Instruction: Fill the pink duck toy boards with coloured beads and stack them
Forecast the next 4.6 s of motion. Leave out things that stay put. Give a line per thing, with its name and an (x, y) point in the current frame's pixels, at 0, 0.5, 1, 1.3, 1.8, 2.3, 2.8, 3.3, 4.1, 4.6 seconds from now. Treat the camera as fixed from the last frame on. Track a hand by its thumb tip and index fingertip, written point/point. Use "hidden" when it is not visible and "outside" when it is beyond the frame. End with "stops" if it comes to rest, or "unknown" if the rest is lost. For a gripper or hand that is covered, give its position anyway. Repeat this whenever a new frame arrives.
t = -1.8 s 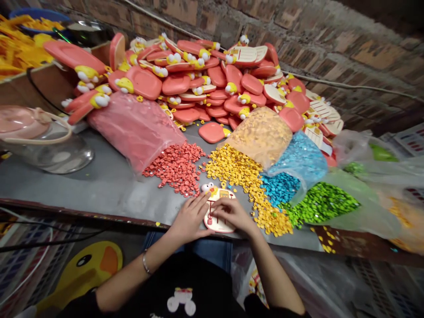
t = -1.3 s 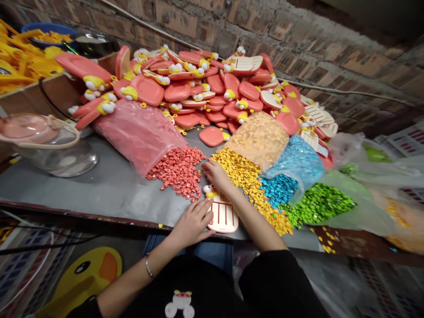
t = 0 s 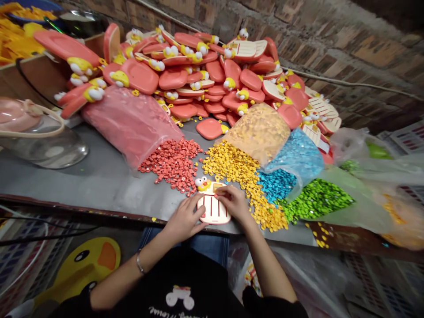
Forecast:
left hand: (205, 221)/(204, 212) (204, 221)/(205, 211) (204, 221)/(205, 210) (204, 222)/(207, 205) (204, 221)/(207, 203) (204, 220)/(208, 202) (204, 218)/(208, 202) (204, 220)/(209, 203) (206, 226)/(217, 205) (206, 224)/(211, 203)
right hand: (216, 195)/(216, 192) (209, 196)/(212, 192) (208, 198)/(205, 193) (208, 204)/(202, 198) (206, 152)/(205, 151) (225, 171)/(223, 171) (229, 195)/(226, 196) (210, 195)/(208, 194) (235, 182)/(230, 182) (230, 194)/(225, 193)

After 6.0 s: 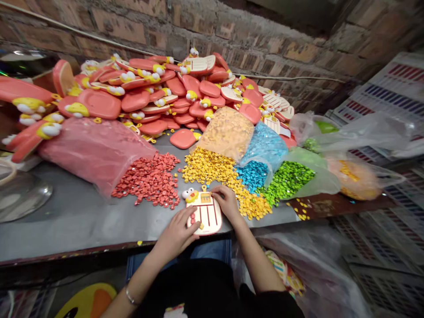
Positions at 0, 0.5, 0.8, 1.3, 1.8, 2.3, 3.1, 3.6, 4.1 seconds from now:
left hand: (196, 232)/(200, 225) (196, 232)/(200, 226) (194, 232)/(199, 222) (194, 232)/(202, 219) (195, 233)/(203, 218) (195, 233)/(202, 219) (196, 234)/(202, 216) (196, 235)/(202, 212) (206, 235)/(205, 206)
right hand: (213, 193)/(212, 195) (215, 204)/(212, 200) (200, 210)/(201, 205) (232, 193)/(228, 194) (213, 196)/(208, 196) (213, 199)/(210, 203) (205, 208)/(200, 211) (220, 207)/(216, 200) (234, 204)/(231, 202)

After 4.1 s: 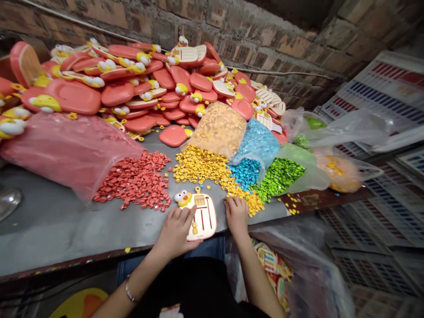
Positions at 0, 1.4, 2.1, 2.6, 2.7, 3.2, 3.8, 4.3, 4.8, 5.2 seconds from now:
small blue bead: hidden hidden hidden (224, 189) (211, 194) (205, 208) (202, 230) stops
left hand: (199, 237)/(198, 206) (197, 237)/(194, 212) (196, 236)/(194, 213) (197, 236)/(197, 210) (196, 236)/(197, 210) (196, 237)/(197, 212) (197, 237)/(198, 214) (199, 238)/(203, 222) (195, 236)/(199, 213) (197, 236)/(201, 220)
right hand: (227, 203)/(224, 200) (226, 198)/(222, 197) (237, 181)/(232, 183) (226, 189)/(223, 191) (213, 196)/(211, 197) (204, 208)/(203, 212) (200, 187)/(196, 190) (206, 200)/(204, 203) (204, 221)/(204, 223) (238, 182)/(234, 180)

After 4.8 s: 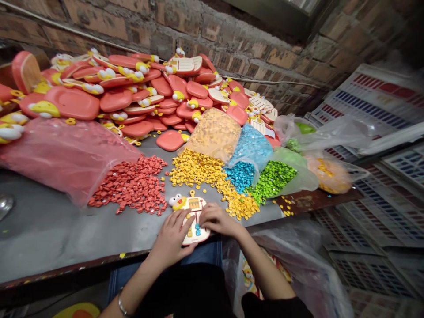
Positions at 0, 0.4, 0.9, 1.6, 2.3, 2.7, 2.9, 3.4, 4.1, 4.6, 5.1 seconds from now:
small green bead: hidden hidden hidden hidden hidden hidden hidden hidden (260, 187) (200, 200) (205, 229)
right hand: (200, 223)/(200, 226) (234, 184)/(230, 183) (205, 200)/(198, 200) (193, 221)/(191, 208) (228, 186)/(224, 185) (202, 200)/(199, 202) (203, 207)/(200, 212) (230, 196)/(227, 195) (260, 188)/(257, 187) (200, 203)/(196, 203) (243, 200)/(239, 200)

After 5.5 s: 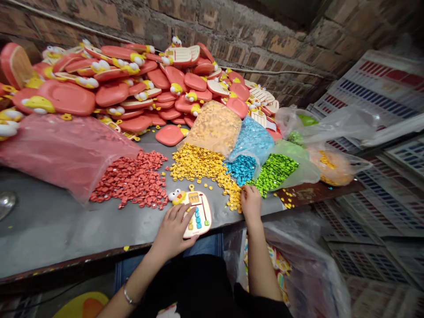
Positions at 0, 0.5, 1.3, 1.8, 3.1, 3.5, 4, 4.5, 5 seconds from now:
right hand: (244, 191)/(239, 190) (200, 194)/(197, 197) (206, 203)/(203, 205) (259, 176)/(257, 174) (262, 182)/(260, 181) (246, 183)/(243, 182) (202, 200)/(201, 203) (254, 189)/(252, 190) (249, 189)/(246, 189)

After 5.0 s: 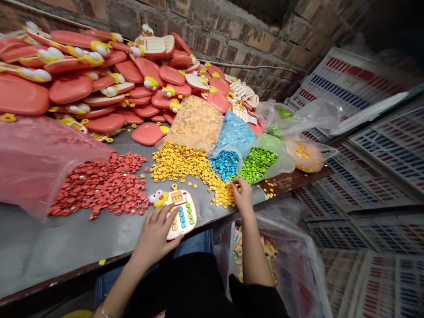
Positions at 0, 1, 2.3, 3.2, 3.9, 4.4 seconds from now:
pink and cream duck toy board: (179, 214) (179, 214) (178, 214) (179, 214) (206, 237) hidden
left hand: (178, 230)/(180, 209) (178, 231)/(180, 209) (178, 232)/(180, 208) (183, 234)/(180, 209) (181, 246)/(172, 211) (176, 232)/(172, 212)
right hand: (232, 183)/(230, 184) (196, 200)/(192, 201) (189, 194)/(186, 198) (184, 198)/(183, 189) (213, 215)/(210, 209) unknown

